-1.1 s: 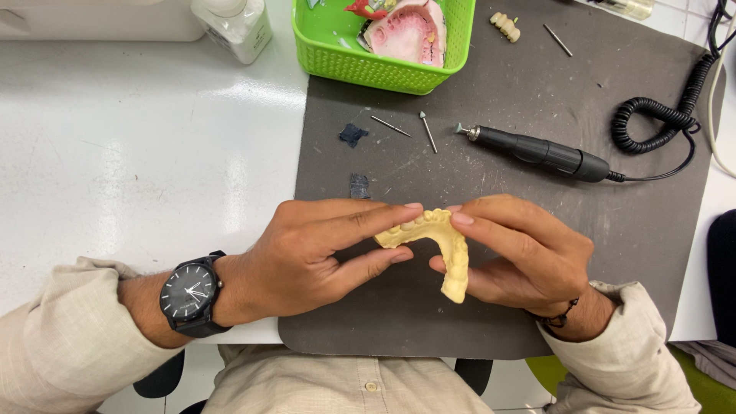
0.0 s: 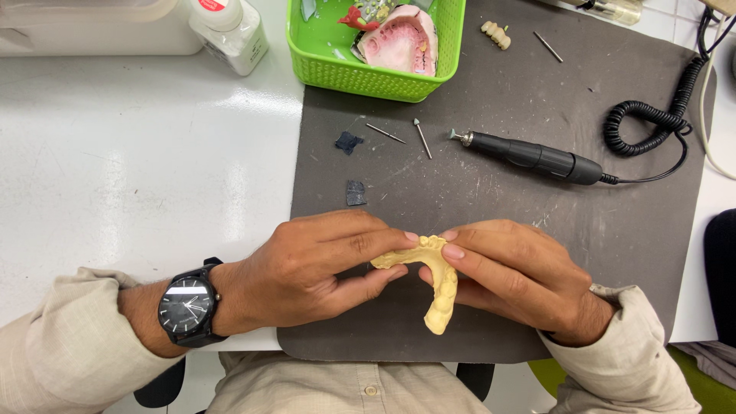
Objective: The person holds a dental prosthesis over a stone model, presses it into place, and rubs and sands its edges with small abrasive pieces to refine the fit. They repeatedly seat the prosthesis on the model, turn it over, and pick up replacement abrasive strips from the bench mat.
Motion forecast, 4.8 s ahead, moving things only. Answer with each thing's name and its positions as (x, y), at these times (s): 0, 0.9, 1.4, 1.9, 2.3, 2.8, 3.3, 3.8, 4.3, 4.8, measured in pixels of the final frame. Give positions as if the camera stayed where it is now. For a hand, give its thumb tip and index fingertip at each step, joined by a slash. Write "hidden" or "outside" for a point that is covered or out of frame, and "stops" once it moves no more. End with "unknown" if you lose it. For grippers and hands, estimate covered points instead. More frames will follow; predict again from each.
yellow dental arch model with prosthesis: (430, 255) (428, 244) (416, 246) (416, 203) (430, 186) (426, 183) (424, 206) (423, 203) (409, 231) (409, 241)
left hand: (395, 278)/(413, 238) (392, 262)/(402, 220) (386, 251)/(392, 221) (351, 174)/(345, 161) (361, 183)/(353, 181) (355, 167)/(346, 171) (337, 178)/(328, 140) (324, 248)/(289, 203) (376, 268)/(378, 243) (381, 272)/(376, 250)
right hand: (425, 283)/(446, 247) (428, 275)/(444, 249) (418, 271)/(430, 242) (422, 216)/(433, 192) (436, 198)/(457, 169) (436, 204)/(435, 180) (455, 212)/(437, 206) (447, 214)/(436, 202) (432, 248)/(423, 237) (398, 256)/(394, 232)

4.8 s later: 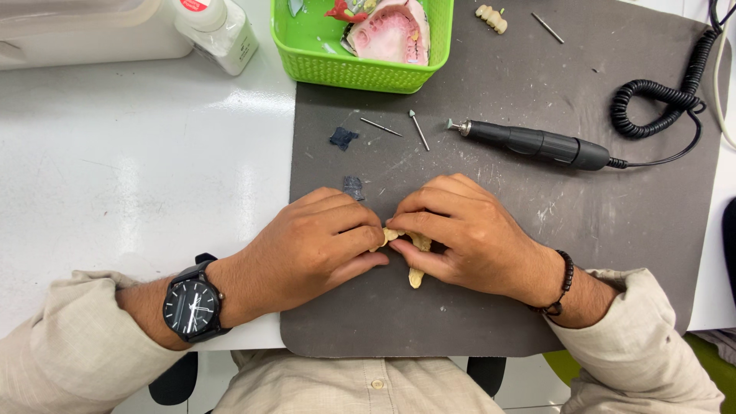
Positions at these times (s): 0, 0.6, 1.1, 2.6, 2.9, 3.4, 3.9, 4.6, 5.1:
yellow dental arch model with prosthesis: (408, 236) (410, 231) (410, 222) (413, 234) (411, 234) (407, 218) (405, 228) stops
left hand: (380, 267)/(375, 245) (379, 259)/(371, 240) (381, 259)/(379, 216) (385, 254)/(376, 217) (382, 261)/(390, 227) (372, 243)/(368, 226) (363, 247)/(361, 233) (372, 252)/(365, 231) (370, 251)/(363, 232)
right hand: (398, 251)/(392, 227) (414, 242)/(400, 213) (409, 240)/(413, 209) (411, 262)/(424, 227) (409, 260)/(421, 229) (422, 244)/(422, 225) (423, 252)/(432, 238) stops

